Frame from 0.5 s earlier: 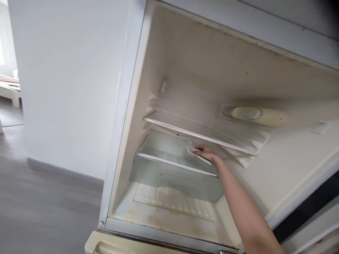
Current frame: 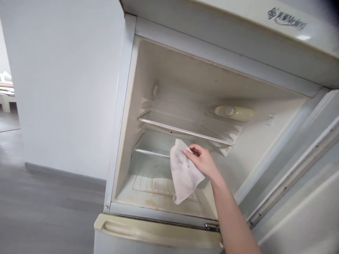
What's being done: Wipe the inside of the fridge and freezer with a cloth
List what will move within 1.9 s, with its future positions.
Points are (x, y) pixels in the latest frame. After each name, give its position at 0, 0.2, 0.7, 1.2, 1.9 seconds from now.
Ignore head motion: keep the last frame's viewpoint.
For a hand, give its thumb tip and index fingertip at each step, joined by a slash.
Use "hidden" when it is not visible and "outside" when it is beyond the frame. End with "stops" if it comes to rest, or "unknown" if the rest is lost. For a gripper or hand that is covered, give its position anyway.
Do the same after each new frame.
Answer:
stained white cloth: (184, 171) (178, 200) outside outside outside
right hand: (184, 151)/(186, 153) (191, 175)/(193, 178) (209, 239)/(207, 244) (217, 253)/(207, 238) outside/(200, 241)

